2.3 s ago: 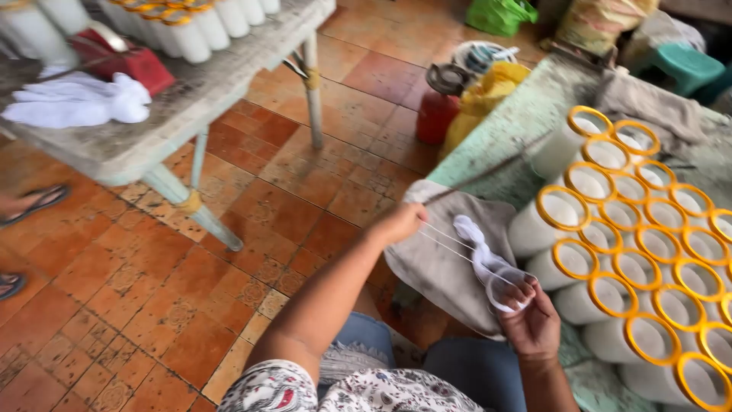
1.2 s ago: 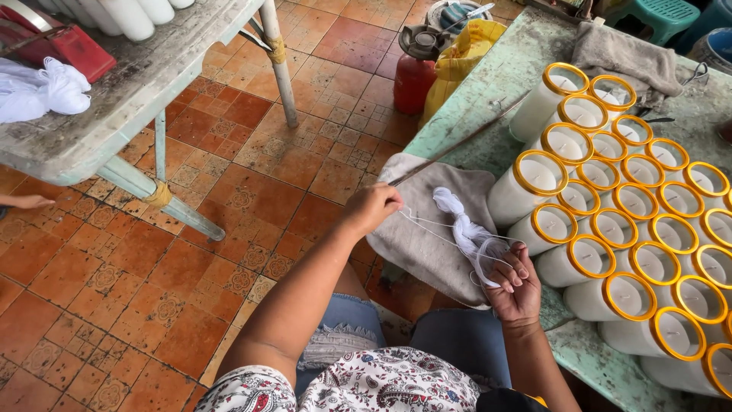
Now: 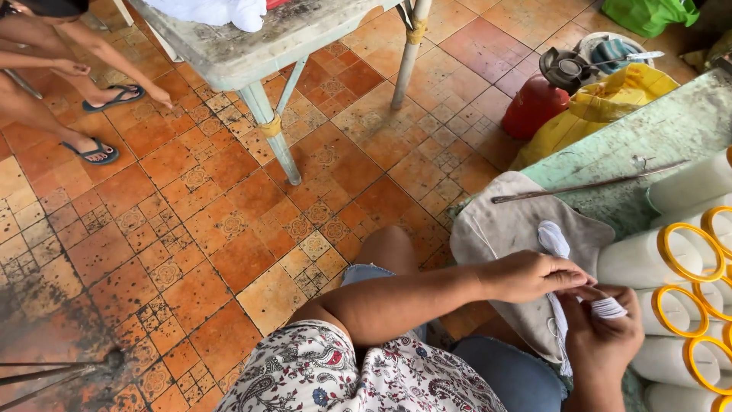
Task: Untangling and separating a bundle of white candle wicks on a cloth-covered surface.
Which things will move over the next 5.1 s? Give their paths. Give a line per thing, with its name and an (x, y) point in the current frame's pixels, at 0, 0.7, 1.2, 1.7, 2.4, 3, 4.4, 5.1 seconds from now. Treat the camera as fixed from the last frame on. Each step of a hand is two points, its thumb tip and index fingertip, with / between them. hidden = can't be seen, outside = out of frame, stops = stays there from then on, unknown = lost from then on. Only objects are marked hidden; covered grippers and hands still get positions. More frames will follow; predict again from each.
knotted bundle of white wicks: (557, 254) (557, 254) (557, 254) (557, 254) (557, 254) (557, 254) (586, 281) (578, 280)
looped bunch of white wick strands: (603, 307) (599, 308) (599, 308) (620, 309) (603, 302) (635, 319) (554, 292) (549, 285)
left hand: (578, 281)/(591, 281) (578, 297)/(584, 290) (585, 280)/(585, 269) (598, 290)/(599, 287) (593, 276)/(592, 273) (574, 306)/(573, 307) (537, 235)/(532, 233) (530, 240)/(529, 236)
right hand: (564, 290)/(576, 284) (588, 297)/(581, 298) (592, 288)/(589, 290) (596, 296)/(600, 293) (625, 293)/(614, 292) (619, 306)/(690, 272) (534, 278)/(529, 275) (521, 278)/(527, 268)

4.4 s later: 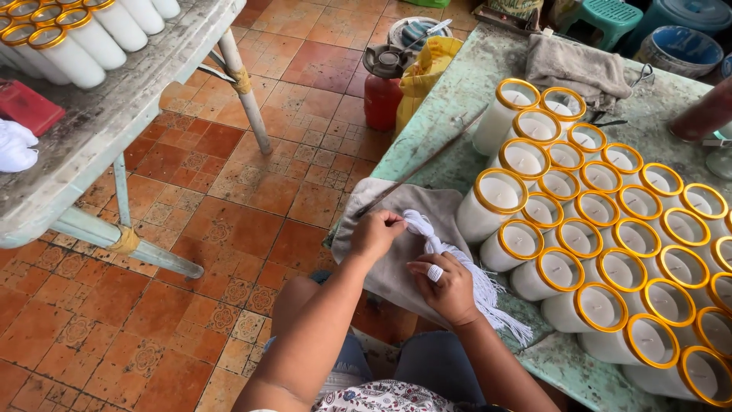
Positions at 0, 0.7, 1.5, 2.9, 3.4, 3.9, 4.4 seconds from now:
looped bunch of white wick strands: (435, 272) (429, 267) (444, 253) (457, 272) (456, 270) (455, 274) (479, 316)
left hand: (406, 225)/(403, 225) (405, 231)/(404, 227) (378, 200)/(379, 200) (415, 291)/(419, 286) (422, 283)/(430, 284) (414, 271)/(420, 275) (366, 221)/(372, 221)
right hand: (415, 268)/(409, 268) (406, 273)/(406, 262) (421, 259)/(428, 240) (456, 250)/(452, 256) (434, 260)/(432, 266) (444, 275)/(436, 282) (520, 282)/(518, 284)

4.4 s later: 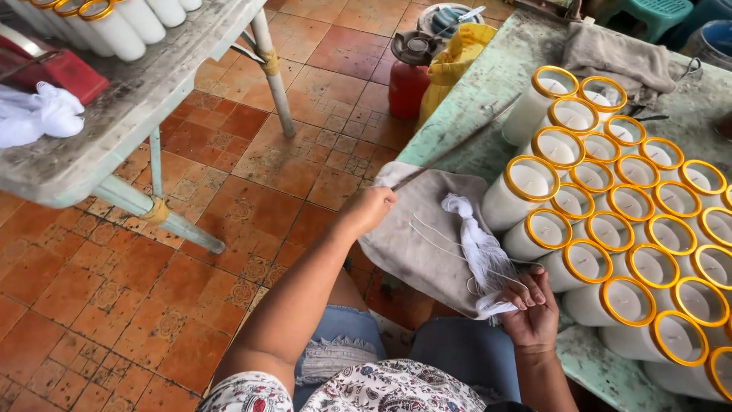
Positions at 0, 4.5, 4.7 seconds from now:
looped bunch of white wick strands: (499, 302) hidden (503, 256)
left hand: (390, 203)/(395, 204) (462, 259)/(459, 253) (458, 256)/(456, 253)

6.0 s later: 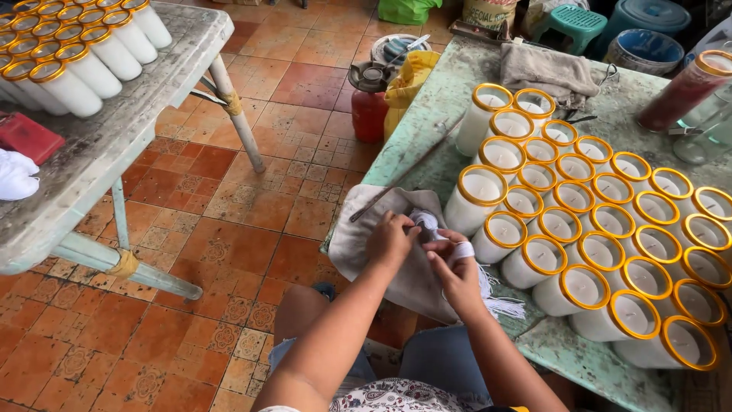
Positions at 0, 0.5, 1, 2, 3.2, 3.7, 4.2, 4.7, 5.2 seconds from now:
looped bunch of white wick strands: (462, 251) (450, 244) (459, 249) (474, 283) (481, 302) (475, 298) (472, 258) (473, 262) (436, 298)
left hand: (419, 230)/(411, 227) (378, 212)/(377, 209) (272, 182)/(274, 183) (379, 239)/(374, 246) (375, 232)/(375, 232) (355, 221)/(350, 223) (412, 247)/(418, 240) (429, 269)/(428, 264) (438, 297)/(441, 284)
right hand: (430, 253)/(442, 228) (418, 252)/(434, 221) (430, 245)/(434, 233) (490, 262)/(483, 260) (489, 283)/(489, 279) (511, 278)/(501, 276) (440, 267)/(438, 262) (439, 260)/(438, 263) (447, 260)/(441, 264)

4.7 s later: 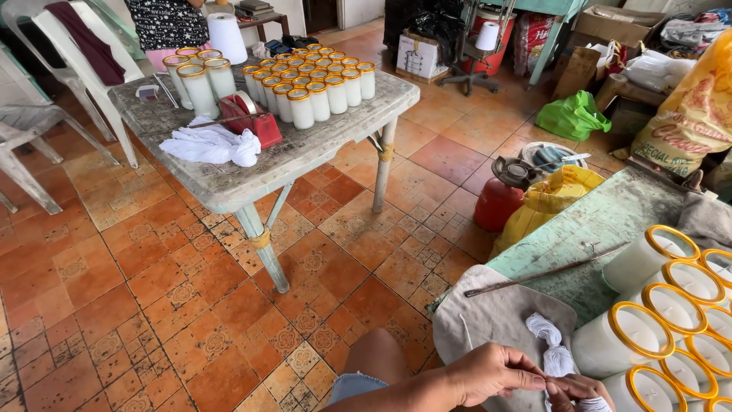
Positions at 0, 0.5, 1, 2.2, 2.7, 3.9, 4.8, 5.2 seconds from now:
knotted bundle of white wicks: (556, 356) (556, 356) (556, 356) (556, 356) (556, 356) (572, 369) (553, 353) (555, 361)
looped bunch of white wick strands: (592, 404) outside (579, 399) outside (569, 388) (580, 379) (566, 380) (562, 376)
left hand: (543, 383)/(542, 377) outside/(553, 406) (537, 369)/(537, 363) (547, 383)/(541, 376) (547, 365)/(549, 356) (540, 337)/(539, 331) (445, 234)/(448, 238) (542, 363)/(539, 353)
right hand: (543, 382)/(540, 384) (553, 386)/(544, 387) (550, 378)/(538, 384) (552, 380)/(551, 388) (592, 378)/(591, 368) (550, 359)/(584, 342) (534, 361)/(554, 346) (525, 368)/(533, 350)

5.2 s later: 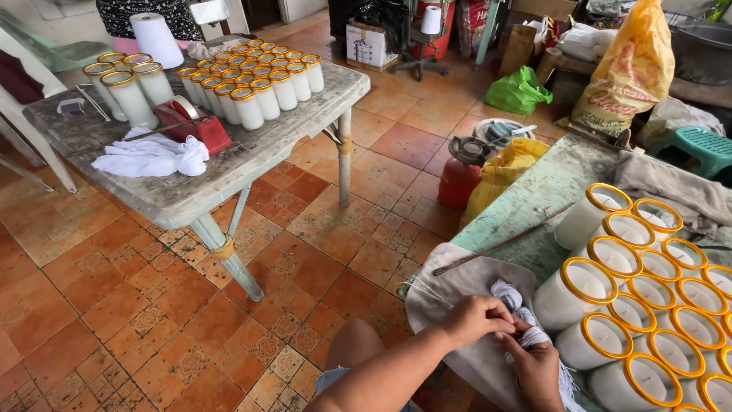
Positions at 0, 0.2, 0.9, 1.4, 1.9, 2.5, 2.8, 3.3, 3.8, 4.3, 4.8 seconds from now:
looped bunch of white wick strands: (533, 338) (528, 333) (551, 340) (553, 343) (548, 349) (551, 351) (551, 351) (565, 361) (603, 366) (548, 359) (504, 383)
left hand: (513, 329)/(510, 320) (505, 326)/(502, 318) (508, 329)/(508, 327) (468, 297)/(473, 292) (429, 280)/(432, 279) (431, 295)/(431, 292) (439, 294)/(436, 293) (410, 261)/(410, 265) (433, 298)/(426, 290) (507, 347)/(512, 338) (512, 374)/(516, 366)
right hand: (499, 336)/(504, 319) (497, 332)/(494, 324) (539, 328)/(534, 327) (558, 337)/(553, 333) (559, 342)/(555, 334) (559, 343)/(555, 334) (560, 344)/(556, 338) (581, 359)/(575, 354) (554, 350)/(562, 345) (507, 347)/(508, 348) (510, 357)/(482, 336)

